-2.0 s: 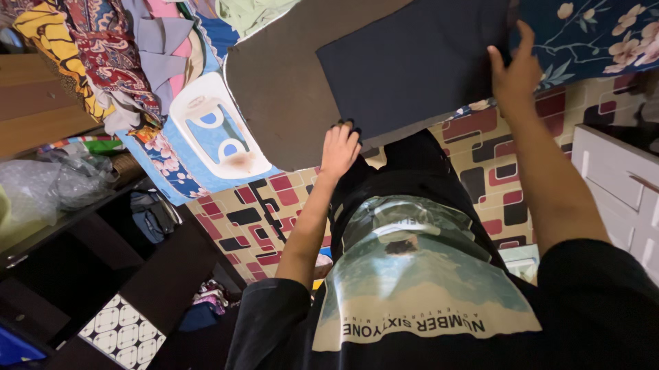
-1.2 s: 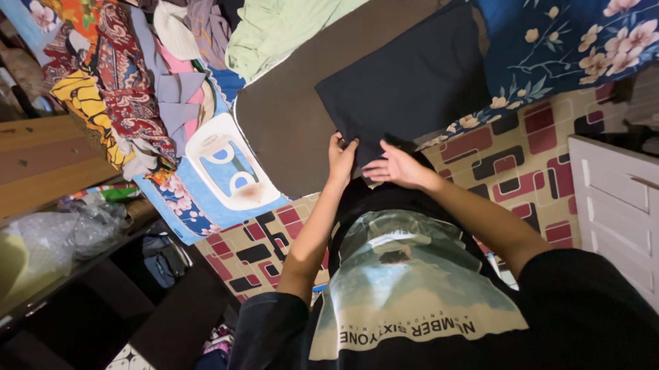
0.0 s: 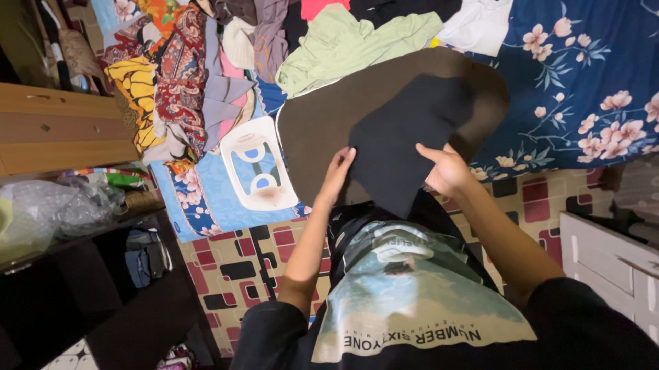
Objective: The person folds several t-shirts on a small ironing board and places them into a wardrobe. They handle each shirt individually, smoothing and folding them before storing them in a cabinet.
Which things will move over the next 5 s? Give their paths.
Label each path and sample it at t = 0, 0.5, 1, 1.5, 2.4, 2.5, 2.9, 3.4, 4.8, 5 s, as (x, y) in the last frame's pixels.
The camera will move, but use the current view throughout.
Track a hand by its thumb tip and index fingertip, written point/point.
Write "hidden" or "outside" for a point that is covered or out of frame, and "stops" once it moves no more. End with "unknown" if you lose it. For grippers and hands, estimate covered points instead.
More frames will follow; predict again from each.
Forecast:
black t-shirt with red lettering: (407, 142) (358, 130) (367, 124) (366, 126) (363, 116) stops
left hand: (351, 153)/(349, 149) (314, 143)/(317, 134) (350, 165)/(329, 155) (336, 150)/(324, 158) (314, 83)/(312, 83) (313, 84)/(311, 83) (319, 99)/(308, 94) (332, 151)/(325, 145) (317, 100)/(316, 107) (325, 103)/(318, 100)
right hand: (421, 145)/(414, 129) (383, 107)/(374, 93) (398, 136)/(396, 114) (405, 117)/(414, 110) (393, 60)/(397, 65) (393, 59)/(396, 64) (392, 60)/(398, 57) (348, 165)/(335, 150) (366, 83)/(366, 61) (365, 90)/(366, 67)

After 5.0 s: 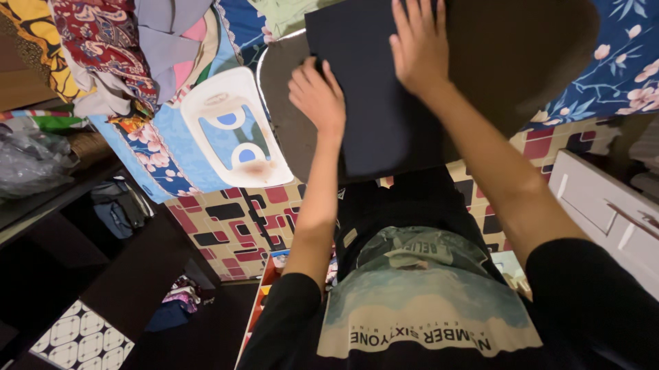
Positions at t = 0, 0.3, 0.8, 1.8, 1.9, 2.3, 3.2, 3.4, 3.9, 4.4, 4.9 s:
black t-shirt with red lettering: (377, 87) (377, 87) (377, 87) (377, 87) (377, 87) (377, 87) (377, 87) (377, 87) (385, 94) (414, 100) (415, 132)
left hand: (330, 66)/(319, 59) (383, 80)/(378, 49) (361, 57)/(340, 29) (361, 151)/(347, 131) (361, 152)/(347, 131) (360, 153)/(346, 133) (360, 152)/(346, 132) (361, 154)/(346, 134) (356, 147)/(330, 138) (409, 149)/(399, 140) (348, 167)/(348, 150)
right hand: (390, 42)/(395, 4) (382, 77)/(379, 47) (394, 45)/(399, 19) (366, 137)/(346, 120) (346, 98)/(327, 80) unknown

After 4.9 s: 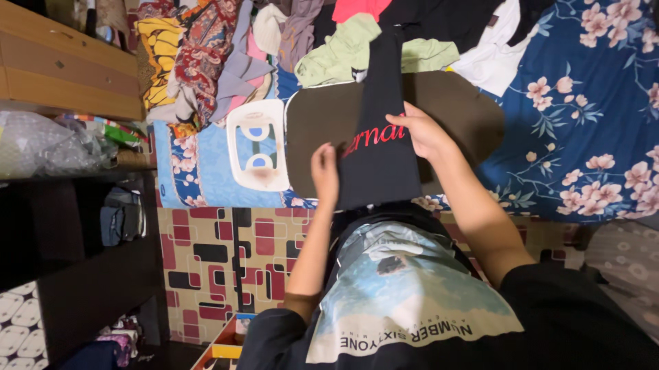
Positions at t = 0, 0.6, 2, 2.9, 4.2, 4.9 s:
black t-shirt with red lettering: (379, 134) (246, 211) outside outside outside outside
left hand: (330, 150)/(334, 146) (222, 230)/(241, 227) outside outside outside outside
right hand: (388, 117)/(381, 105) (250, 205)/(245, 201) outside outside outside outside

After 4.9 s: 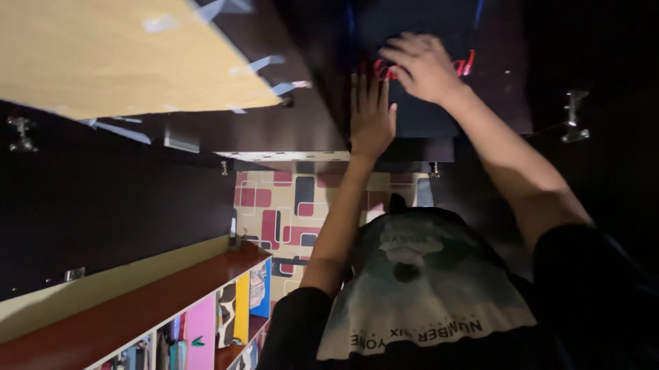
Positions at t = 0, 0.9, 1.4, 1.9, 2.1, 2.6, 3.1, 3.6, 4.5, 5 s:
left hand: (393, 104)/(380, 73) (393, 112)/(380, 86) (375, 144)/(388, 120) (402, 135)/(403, 117) (444, 124)/(457, 98) (438, 143)/(453, 119) (403, 157)/(402, 125) (392, 227)/(400, 210) outside outside

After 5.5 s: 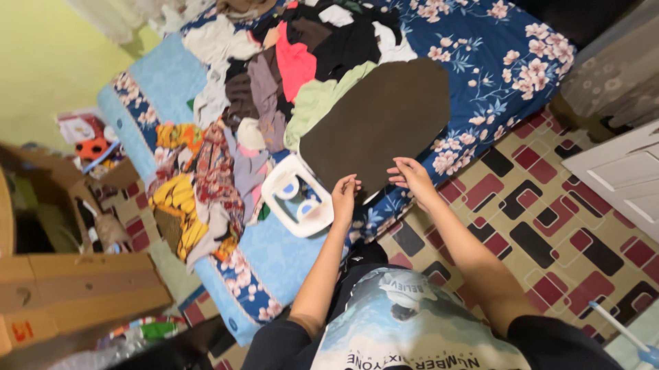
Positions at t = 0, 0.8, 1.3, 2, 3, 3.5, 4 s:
black t-shirt with white branching graphic: (345, 49) (345, 49) (345, 49) (347, 66) (406, 44) (435, 40) (433, 36)
left hand: (352, 180)/(356, 177) (361, 99)/(364, 99) (370, 54)/(369, 54) (371, 57)/(372, 59) (372, 49)/(374, 61) (391, 37)/(363, 46) (376, 56)/(371, 52)
right hand: (400, 163)/(394, 160) (405, 85)/(404, 98) (391, 43)/(389, 52) (374, 65)/(375, 71) (430, 30)/(423, 30) (507, 31)/(507, 35) (494, 28)/(497, 10)

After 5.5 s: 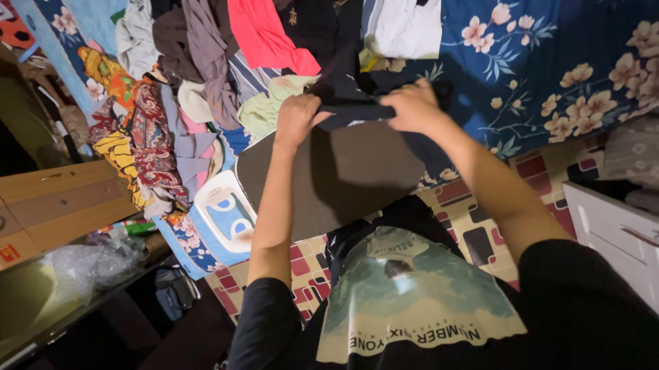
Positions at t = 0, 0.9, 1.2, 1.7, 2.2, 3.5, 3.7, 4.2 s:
black t-shirt with white branching graphic: (360, 98) (243, 89) (284, 150) (309, 146) (262, 163) (328, 158) stops
left hand: (328, 113)/(316, 107) (158, 141)/(146, 118) (228, 218)/(231, 204) (231, 218)/(234, 200) (153, 250)/(147, 238) (237, 201)/(233, 205) (228, 201)/(231, 205) (237, 230)/(232, 233)
right hand: (390, 121)/(382, 102) (341, 49)/(305, 39) (359, 155)/(333, 144) (390, 128)/(387, 120) unknown

